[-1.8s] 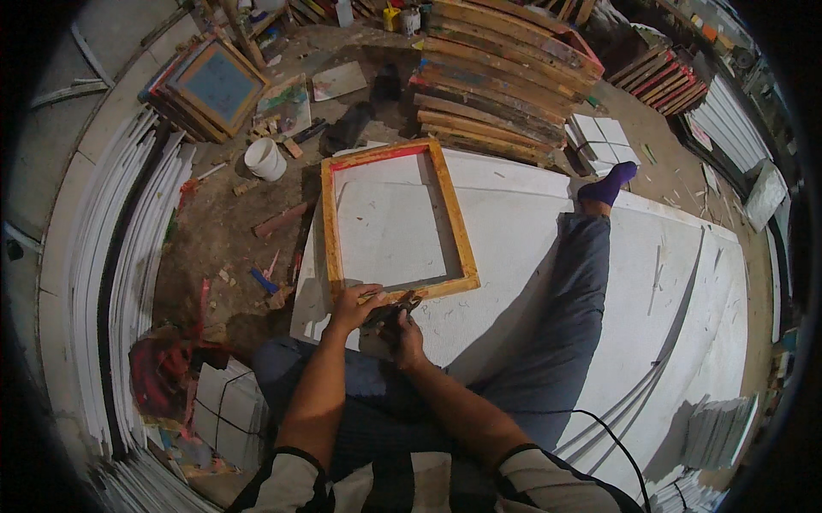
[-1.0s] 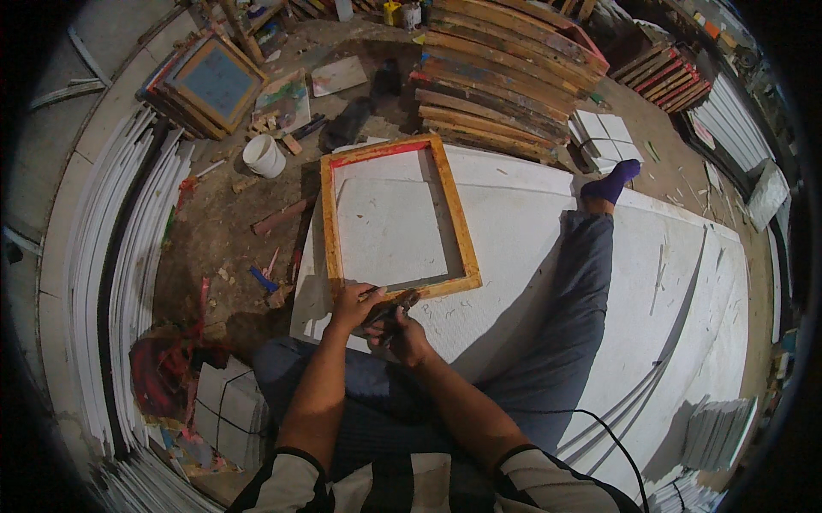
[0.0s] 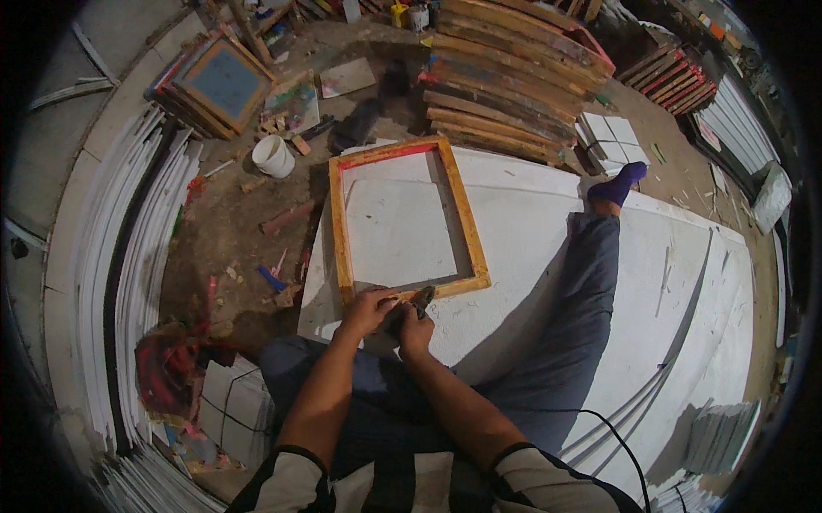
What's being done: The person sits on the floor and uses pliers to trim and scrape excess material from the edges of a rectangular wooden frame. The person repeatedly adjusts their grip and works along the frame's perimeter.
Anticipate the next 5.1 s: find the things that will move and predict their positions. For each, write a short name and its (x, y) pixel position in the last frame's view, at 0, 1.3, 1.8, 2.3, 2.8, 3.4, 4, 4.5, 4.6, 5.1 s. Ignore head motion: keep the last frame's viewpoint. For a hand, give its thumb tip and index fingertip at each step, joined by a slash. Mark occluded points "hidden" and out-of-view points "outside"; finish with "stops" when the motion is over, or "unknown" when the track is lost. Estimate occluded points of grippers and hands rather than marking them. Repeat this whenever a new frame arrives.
dark metal pliers: (416, 308) (417, 307) (427, 292) (407, 315) (410, 309) (417, 308) (419, 321) (412, 314) stops
right hand: (407, 302)/(402, 306) (418, 296)/(403, 302) (428, 281)/(412, 294) (418, 299)/(401, 315) (418, 293)/(398, 303) (419, 289)/(409, 301) (422, 310)/(415, 328) (414, 300)/(405, 319) (415, 303)/(407, 321) (411, 310)/(410, 322)

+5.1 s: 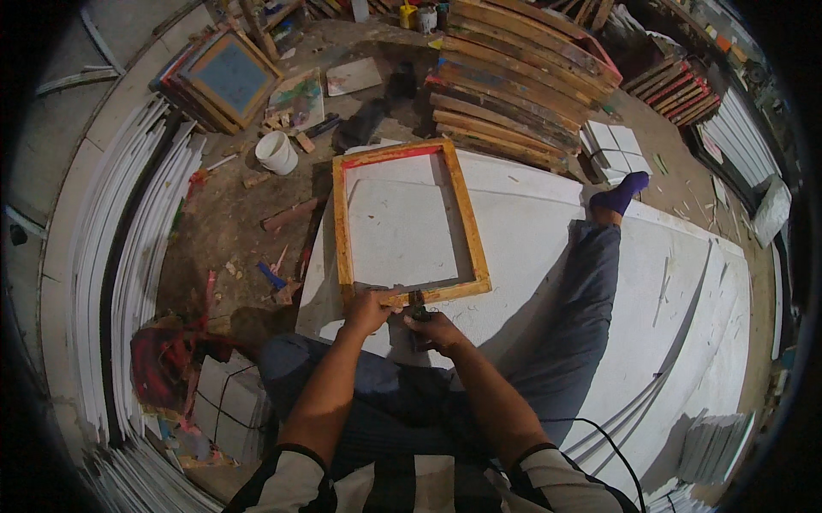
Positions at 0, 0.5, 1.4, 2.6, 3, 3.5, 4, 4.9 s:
dark metal pliers: (417, 314) (421, 314) (425, 312) (414, 326) (415, 316) (415, 314) (436, 309) (435, 321)
right hand: (411, 312)/(410, 323) (412, 311)/(412, 322) (429, 302)/(418, 317) (414, 318)/(400, 329) (415, 306)/(402, 320) (411, 308)/(405, 322) (437, 298)/(425, 311) (438, 313)/(426, 327)

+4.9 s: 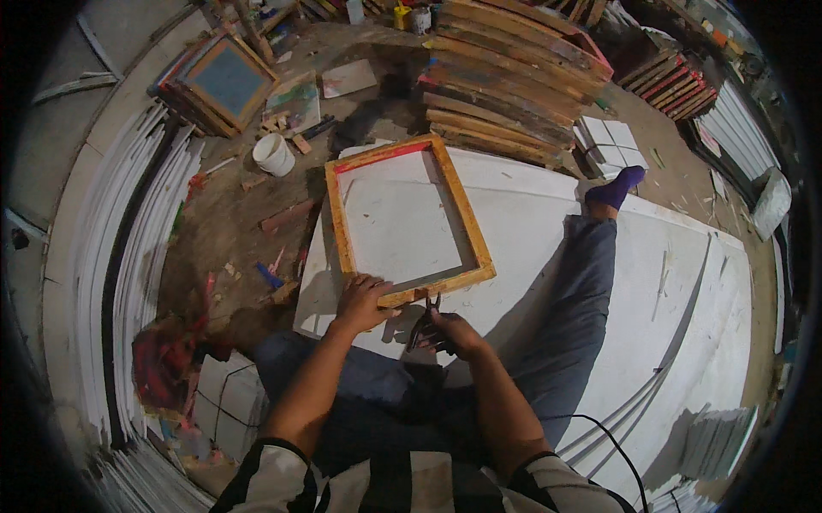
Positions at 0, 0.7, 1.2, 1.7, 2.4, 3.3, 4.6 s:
dark metal pliers: (429, 318) (403, 317) (405, 317) (421, 311) (410, 318) (419, 300) (403, 321)
left hand: (394, 312)/(395, 288) (382, 319)/(392, 297) (377, 323)/(389, 300) (388, 319)/(390, 300) (389, 320)/(393, 299) (391, 319)/(389, 304) (382, 304)/(385, 295)
right hand: (432, 310)/(421, 324) (414, 310)/(393, 318) (410, 307)/(392, 316) (422, 304)/(411, 313) (412, 310)/(402, 320) (419, 289)/(408, 307) (399, 317)/(394, 327)

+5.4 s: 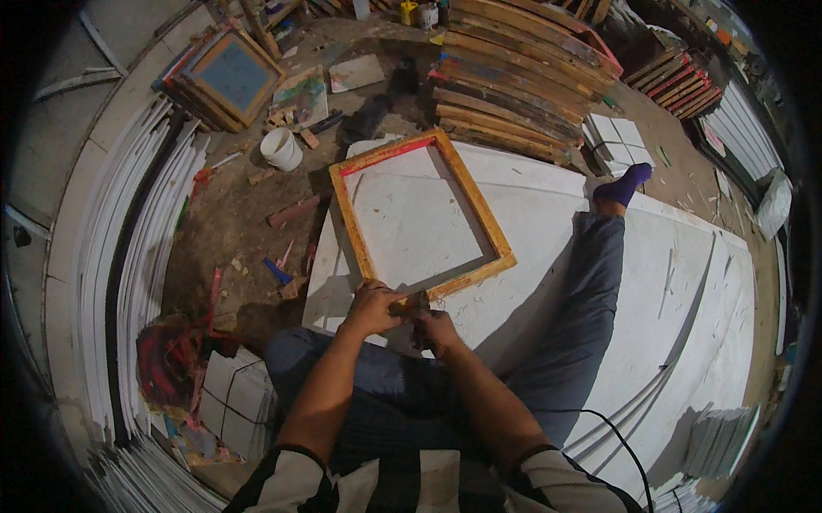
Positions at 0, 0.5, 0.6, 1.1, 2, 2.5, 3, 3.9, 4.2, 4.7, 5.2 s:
yellow wooden frame with red inner edge: (420, 219) (420, 220) (421, 219) (419, 220) (421, 220) (421, 219) (403, 215) (388, 219) stops
dark metal pliers: (421, 315) (433, 320) (426, 318) (440, 314) (420, 311) (420, 311) (446, 302) (439, 305) (441, 296) (431, 292) (428, 319)
left hand: (401, 317)/(404, 297) (403, 313)/(405, 296) (402, 313)/(404, 295) (417, 329)/(421, 303) (400, 319)/(402, 295) (392, 316)/(393, 298) (409, 312)/(401, 295) (420, 311)/(407, 296) (420, 313)/(409, 296) (417, 315)/(406, 298) (412, 324)/(411, 288)
right hand: (414, 312)/(413, 318) (431, 314)/(419, 324) (424, 314)/(415, 322) (446, 308)/(436, 319) (423, 300)/(410, 319) (419, 293)/(407, 314) (447, 296)/(437, 311) (430, 295)/(434, 310) (428, 298)/(432, 304) (418, 291)/(418, 304) (431, 314)/(427, 330)

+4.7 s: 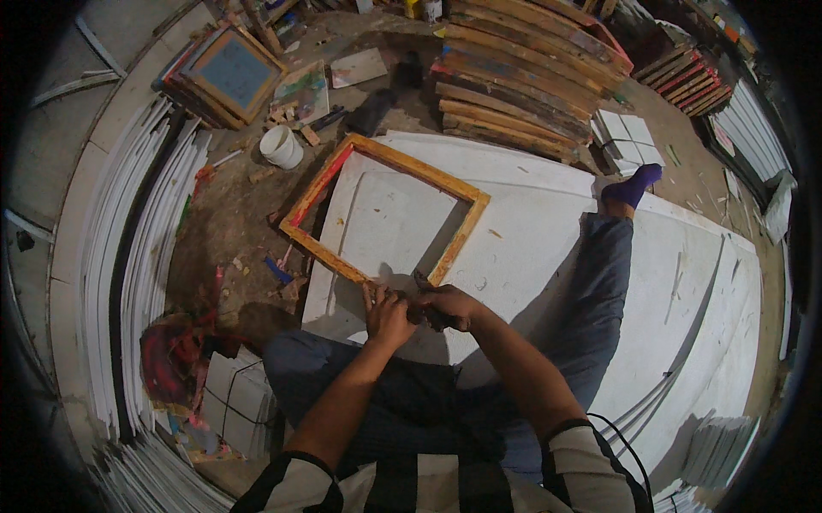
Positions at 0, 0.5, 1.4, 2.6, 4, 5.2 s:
dark metal pliers: (430, 295) (428, 323) (429, 319) (430, 312) (440, 314) (430, 334)
left hand: (417, 318)/(406, 300) (411, 327)/(411, 291) (411, 327)/(413, 297) (406, 322)/(410, 298) (419, 335)/(411, 296) (414, 320)/(419, 303)
right hand: (417, 295)/(417, 307) (430, 318)/(427, 333) (433, 309)/(423, 327) (424, 299)/(415, 317) (429, 296)/(430, 318) (429, 326)/(424, 342)

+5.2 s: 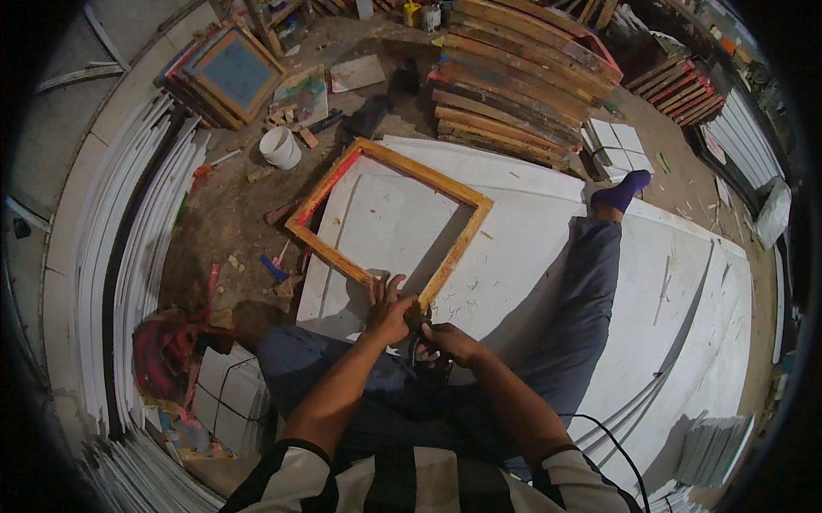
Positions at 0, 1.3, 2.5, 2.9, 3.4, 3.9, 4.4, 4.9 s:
dark metal pliers: (424, 332) (452, 323) (450, 329) (451, 324) (446, 325) (442, 325) (459, 330) (454, 335)
left hand: (408, 318)/(413, 301) (417, 332)/(416, 293) (425, 338)/(419, 296) (422, 335)/(418, 295) (416, 331)/(415, 300) (419, 328)/(415, 298) stops
right hand: (423, 324)/(417, 340) (443, 318)/(447, 336) (443, 322)/(452, 339) (445, 329)/(451, 332) (438, 328)/(451, 332) (428, 327)/(430, 328) (448, 332)/(451, 344) (446, 341)/(451, 344)

